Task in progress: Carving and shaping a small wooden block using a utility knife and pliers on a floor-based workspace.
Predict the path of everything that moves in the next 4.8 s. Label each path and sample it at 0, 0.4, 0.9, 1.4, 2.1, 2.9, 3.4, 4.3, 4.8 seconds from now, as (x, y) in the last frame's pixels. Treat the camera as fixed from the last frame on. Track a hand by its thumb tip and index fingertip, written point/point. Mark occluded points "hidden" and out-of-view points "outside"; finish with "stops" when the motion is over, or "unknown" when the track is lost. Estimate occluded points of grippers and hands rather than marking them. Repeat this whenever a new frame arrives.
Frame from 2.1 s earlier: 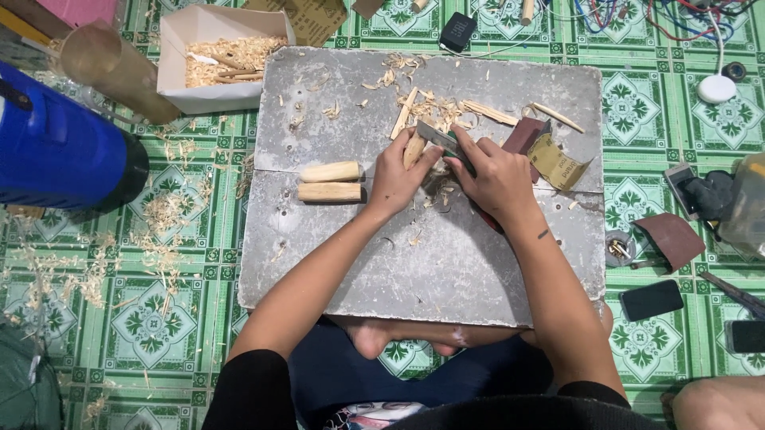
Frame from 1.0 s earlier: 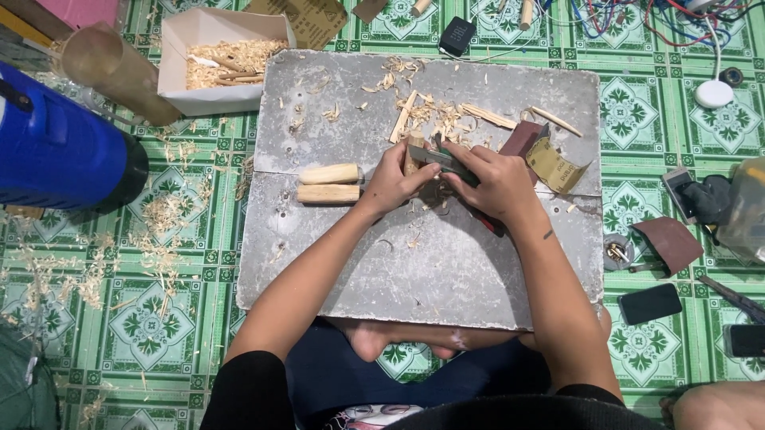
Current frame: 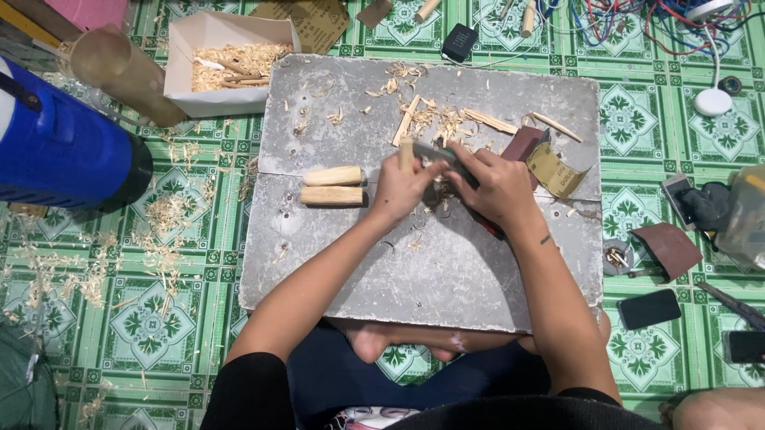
left hand: (447, 153)/(424, 165) (446, 166)/(427, 165) (450, 172)/(423, 179) (452, 161)/(426, 171) (451, 160)/(423, 166) (442, 158)/(421, 174) (446, 163)/(423, 170) (450, 156)/(428, 171) (443, 155)/(419, 159)

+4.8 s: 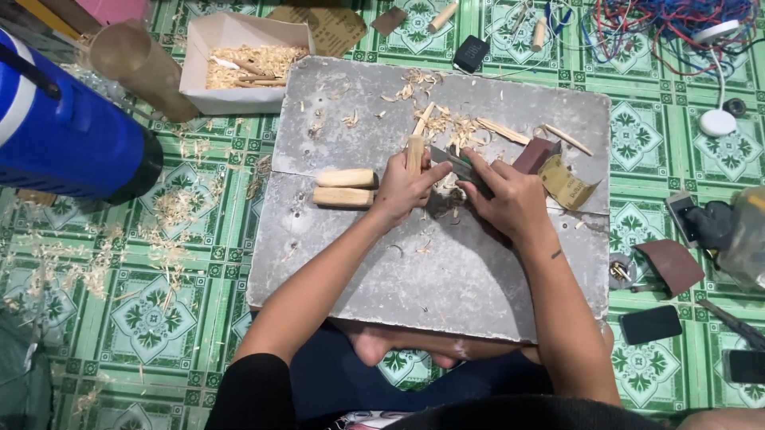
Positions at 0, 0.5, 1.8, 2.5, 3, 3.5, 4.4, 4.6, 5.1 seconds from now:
small whittled wooden stick: (415, 159) (427, 167) (428, 157) (430, 171) (434, 167) (437, 158) (433, 155) stops
green utility knife: (467, 172) (468, 175) (496, 151) (483, 175) (473, 175) (475, 174) (472, 170) (473, 168) (479, 153)
left hand: (451, 164)/(427, 168) (453, 167)/(439, 175) (432, 158)/(441, 137) (425, 155)/(437, 169) (454, 178)/(449, 162) (459, 177)/(452, 152) (460, 171)/(450, 141) (460, 166)/(448, 137) (453, 163)/(440, 132)
right hand: (464, 181)/(464, 151) (463, 181)/(461, 150) (488, 157)/(498, 137) (473, 174)/(483, 160) (470, 180)/(467, 157) (470, 179)/(465, 153) (470, 177)/(467, 150) (469, 175)/(468, 147) (474, 161)/(484, 133)

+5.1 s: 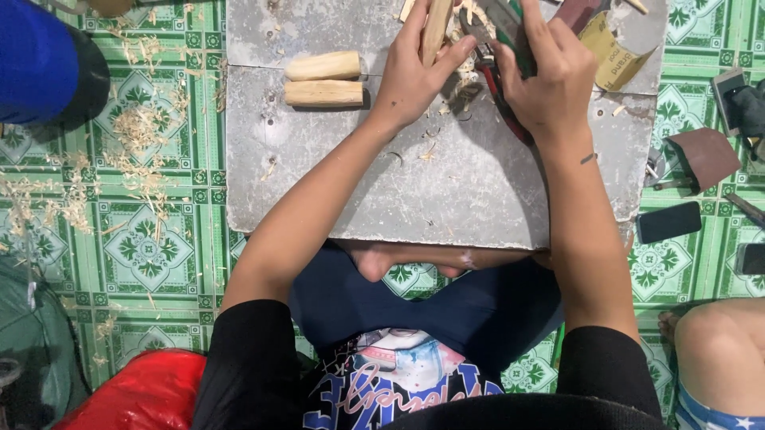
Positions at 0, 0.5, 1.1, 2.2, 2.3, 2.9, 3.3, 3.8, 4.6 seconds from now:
small whittled wooden stick: (436, 27) (470, 33) (431, 171) (411, 175) (415, 181) (422, 183) (421, 181) (422, 178) (425, 175)
green utility knife: (509, 26) (592, 4) (540, 182) (465, 214) (461, 217) (458, 210) (456, 206) (460, 206) (463, 203)
left hand: (470, 45)/outside (468, 49)/outside (439, 190)/(433, 154) (416, 206)/(424, 156) (429, 214)/(430, 158) (446, 215)/(442, 170) (444, 206)/(435, 171) (448, 203)/(435, 170) (453, 199)/(430, 185)
right hand: (500, 40)/outside (580, 16)/outside (528, 188)/(536, 152) (458, 224)/(463, 191) (453, 224)/(456, 193) (448, 220)/(452, 190) (450, 217)/(455, 188) (452, 213)/(458, 187) (454, 212)/(463, 184)

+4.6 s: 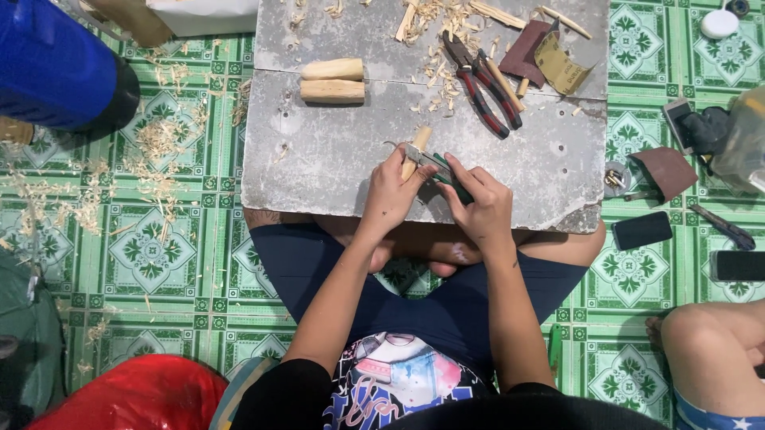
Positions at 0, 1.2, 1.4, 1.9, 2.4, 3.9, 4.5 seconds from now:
green utility knife: (446, 173) (451, 169) (445, 168) (452, 147) (465, 143) (444, 150) (440, 146)
left hand: (438, 168)/(418, 165) (438, 171)/(424, 163) (441, 168)/(419, 165) (448, 147)/(424, 164) (435, 161)/(422, 147) (442, 158)/(420, 165) (440, 148)/(418, 164)
right hand: (440, 183)/(445, 156) (445, 179)/(444, 148) (444, 176)/(441, 145) (448, 160)/(452, 126) (457, 152)/(472, 122) (446, 163)/(464, 147) (446, 158)/(465, 147)

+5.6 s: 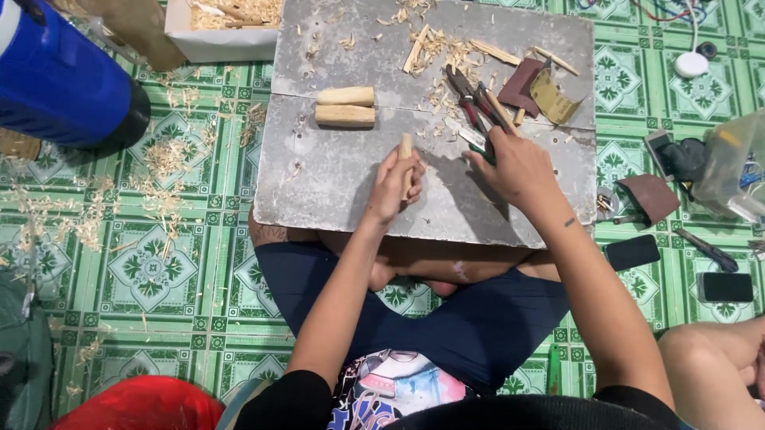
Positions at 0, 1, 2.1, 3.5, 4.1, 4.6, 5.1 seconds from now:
small whittled wooden stick: (405, 161) (414, 159) (403, 75) (392, 78) (385, 84) (417, 89) (417, 89)
green utility knife: (483, 146) (475, 109) (524, 63) (428, 132) (438, 149) stops
left hand: (416, 155)/(417, 159) (427, 145)/(426, 153) (405, 26)/(428, 35) (411, 48)/(408, 41) (407, 55)/(401, 20) (389, 49)/(409, 19) (313, 113)/(331, 64)
right hand: (472, 155)/(496, 149) (463, 110)/(471, 100) (497, 62)/(511, 50) (432, 134)/(438, 110) (452, 87)/(428, 69) (484, 79)/(430, 51) (460, 120)/(405, 63)

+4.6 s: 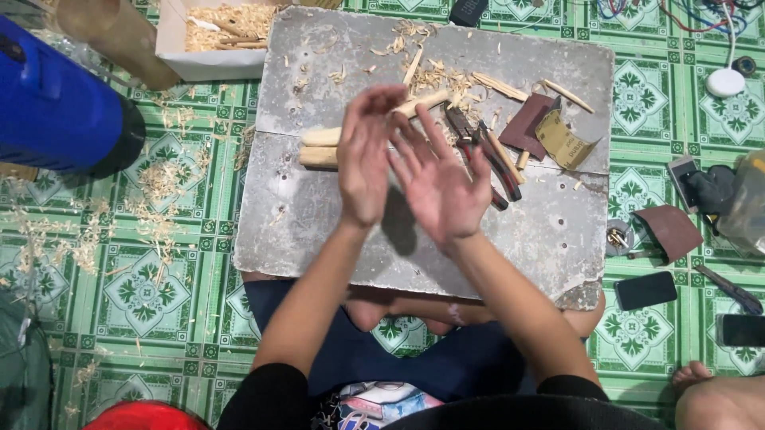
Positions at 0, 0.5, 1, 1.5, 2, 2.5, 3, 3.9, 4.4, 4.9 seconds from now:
small whittled wooden stick: (423, 104) (423, 104) (423, 104) (423, 104) (423, 104) (423, 104) (423, 104) (423, 104) (410, 119) (406, 123)
green utility knife: (436, 180) (436, 180) (436, 180) (436, 180) (436, 180) (436, 180) (436, 180) (436, 180) (427, 180) (502, 126)
left hand: (363, 125)/(389, 83) (270, 213)/(290, 154) (271, 234)/(289, 177) (215, 314)/(195, 297) (260, 310)/(236, 298) (260, 311)/(235, 306) (316, 335)/(266, 324) (352, 168)/(352, 149) (386, 142)/(390, 124) (400, 98)/(406, 93)
right hand: (477, 148)/(418, 105) (442, 215)/(384, 134) (439, 221)/(379, 136) (541, 347)/(584, 331) (524, 345)/(563, 331) (539, 354)/(570, 345) (519, 359)/(569, 354) (448, 227)/(457, 209) (436, 211)/(442, 174) (498, 155)/(495, 104)

